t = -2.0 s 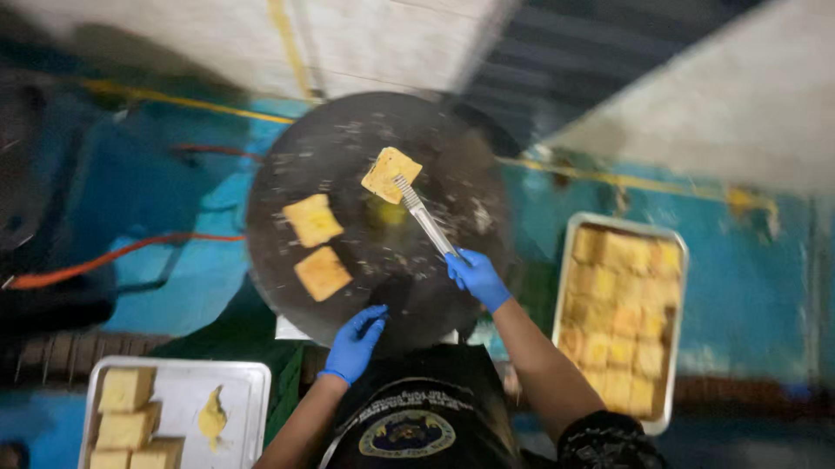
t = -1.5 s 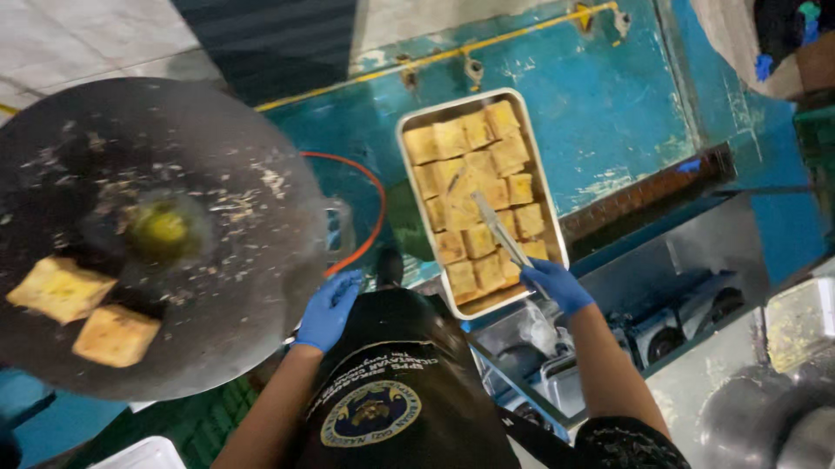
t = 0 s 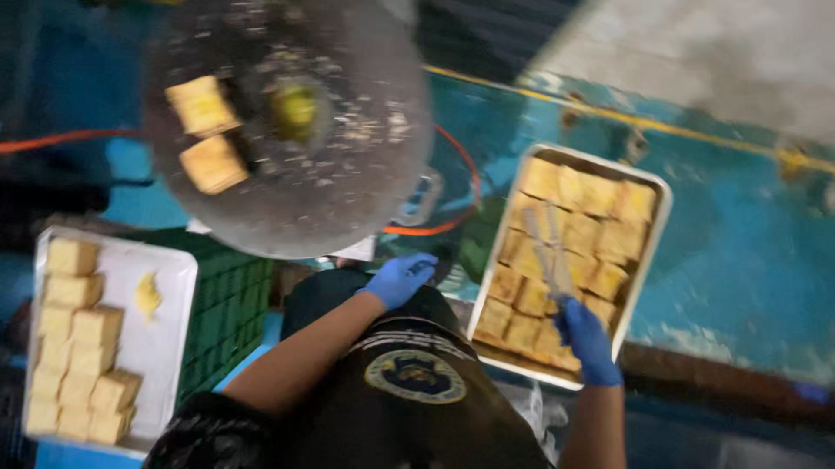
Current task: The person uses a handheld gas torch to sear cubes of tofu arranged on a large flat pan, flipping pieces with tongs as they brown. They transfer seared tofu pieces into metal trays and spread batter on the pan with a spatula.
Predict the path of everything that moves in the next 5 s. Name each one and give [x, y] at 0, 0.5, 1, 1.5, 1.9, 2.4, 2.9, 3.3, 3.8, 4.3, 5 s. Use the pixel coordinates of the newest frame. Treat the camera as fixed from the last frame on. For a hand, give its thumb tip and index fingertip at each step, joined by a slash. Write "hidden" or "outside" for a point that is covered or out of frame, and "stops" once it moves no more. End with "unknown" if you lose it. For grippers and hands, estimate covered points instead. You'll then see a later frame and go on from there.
metal tongs: [553, 261] [350, 218] [345, 220] [339, 209] [363, 235] [442, 276] [566, 339] [563, 317] [615, 280] [327, 190] [311, 179]
orange-browned tofu square: [214, 164] [214, 164] [229, 159] [240, 162] [271, 185] [426, 219] [600, 289] [595, 277] [600, 278] stops
yellow tofu square: [202, 106] [202, 106] [202, 106] [202, 106] [202, 106] [202, 106] [202, 106] [202, 106] [202, 106] [202, 106] [237, 117]
left hand: [430, 270]/[432, 261] [290, 184]/[277, 175] [301, 177]/[283, 150] [303, 181]/[287, 159] [319, 197]/[301, 183] [405, 224]/[401, 194] [410, 271]/[420, 263] [406, 278]/[414, 268] [432, 266]/[436, 261] [265, 130]/[252, 112] [284, 117]/[281, 111]
right hand: [567, 301]/[552, 306] [378, 242]/[387, 252] [361, 248]/[369, 258] [354, 241]/[360, 245] [377, 267]/[380, 266] [440, 321]/[438, 320] [552, 357]/[539, 367] [555, 332]/[547, 336] [587, 311]/[578, 311] [340, 215]/[342, 227] [311, 203]/[314, 209]

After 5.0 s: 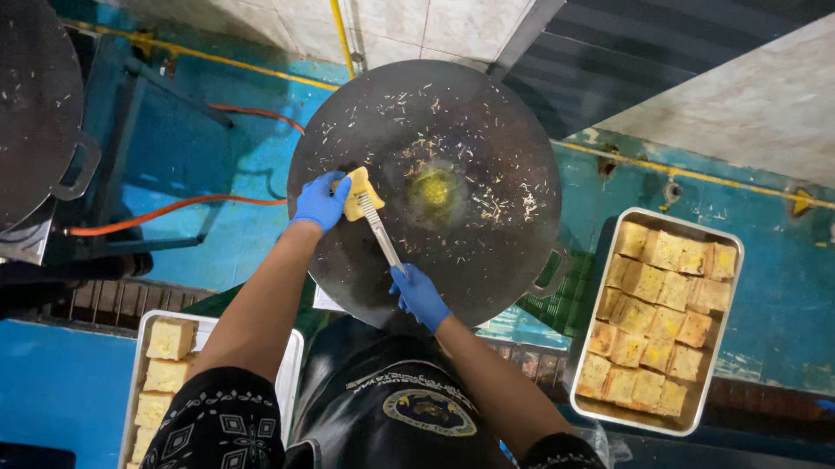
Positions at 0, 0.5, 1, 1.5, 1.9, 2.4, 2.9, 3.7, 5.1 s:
metal tongs: [381, 234] [442, 272] [649, 388] [622, 393] [615, 406] [610, 386] [606, 380] hidden hidden
yellow tofu square: [360, 194] [417, 222] [666, 353] [628, 350] [614, 343] [614, 343] [614, 343] [614, 343] hidden
left hand: [354, 175]/[346, 168] [364, 201]/[366, 189] [446, 326]/[451, 322] [406, 300]/[402, 291] [414, 294]/[409, 290] [415, 300]/[409, 294] [414, 305]/[405, 299] [432, 303]/[423, 300] [317, 391]/[318, 385]
right hand: [385, 260]/[382, 264] [436, 303]/[430, 306] [596, 392]/[582, 396] [570, 398]/[559, 406] [554, 405]/[542, 412] [549, 384]/[539, 389] [546, 377]/[535, 381] [567, 345]/[577, 343] [440, 256]/[443, 255]

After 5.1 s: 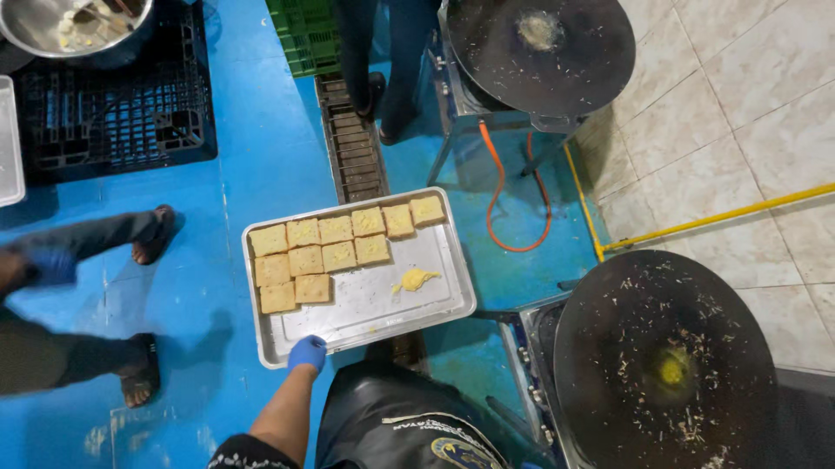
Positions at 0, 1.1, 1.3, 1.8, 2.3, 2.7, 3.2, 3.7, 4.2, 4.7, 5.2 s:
small white-handled spatula: hidden outside outside outside outside outside outside outside [458, 448] outside [580, 450]
yellow lump of butter: [414, 279] [414, 279] [414, 279] [414, 279] [414, 279] [414, 279] [414, 279] [414, 279] [414, 279] [410, 279] [553, 419]
left hand: [330, 339]/[331, 336] [404, 313]/[399, 312] [425, 345]/[419, 342] [429, 398]/[423, 391] [431, 393]/[426, 383] [423, 394]/[418, 383] outside [317, 348]/[313, 343] [375, 325]/[369, 319] [370, 289]/[365, 277] [470, 415]/[461, 405]
right hand: [516, 396]/[514, 398] outside outside outside outside outside outside outside outside outside outside

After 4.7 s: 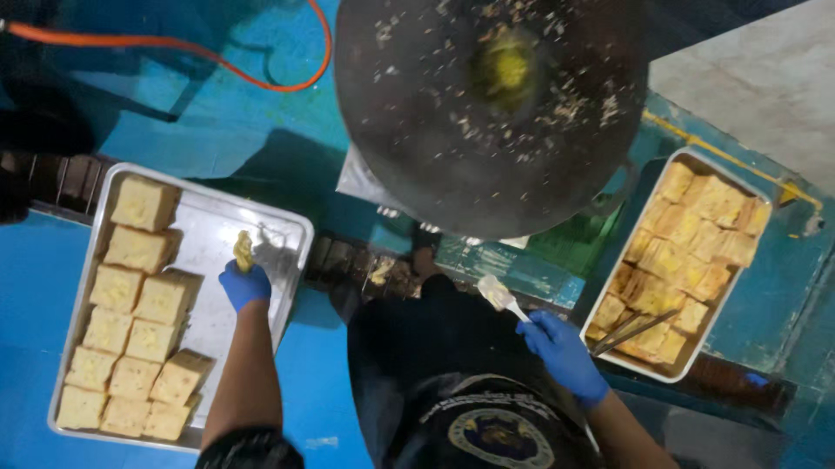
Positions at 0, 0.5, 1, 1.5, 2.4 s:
small white-handled spatula: [506, 301] [499, 228] [488, 227] [507, 192] [540, 151]
yellow lump of butter: [243, 250] [464, 217] [463, 223] [468, 213] [210, 318]
left hand: [262, 254]/[248, 251] [433, 242]/[422, 241] [421, 250]/[415, 251] [418, 242]/[412, 240] [198, 328]/[190, 321]
right hand: [526, 325]/[523, 330] [483, 278]/[484, 271] [466, 276]/[466, 275] [490, 241]/[493, 245] [533, 182]/[527, 201]

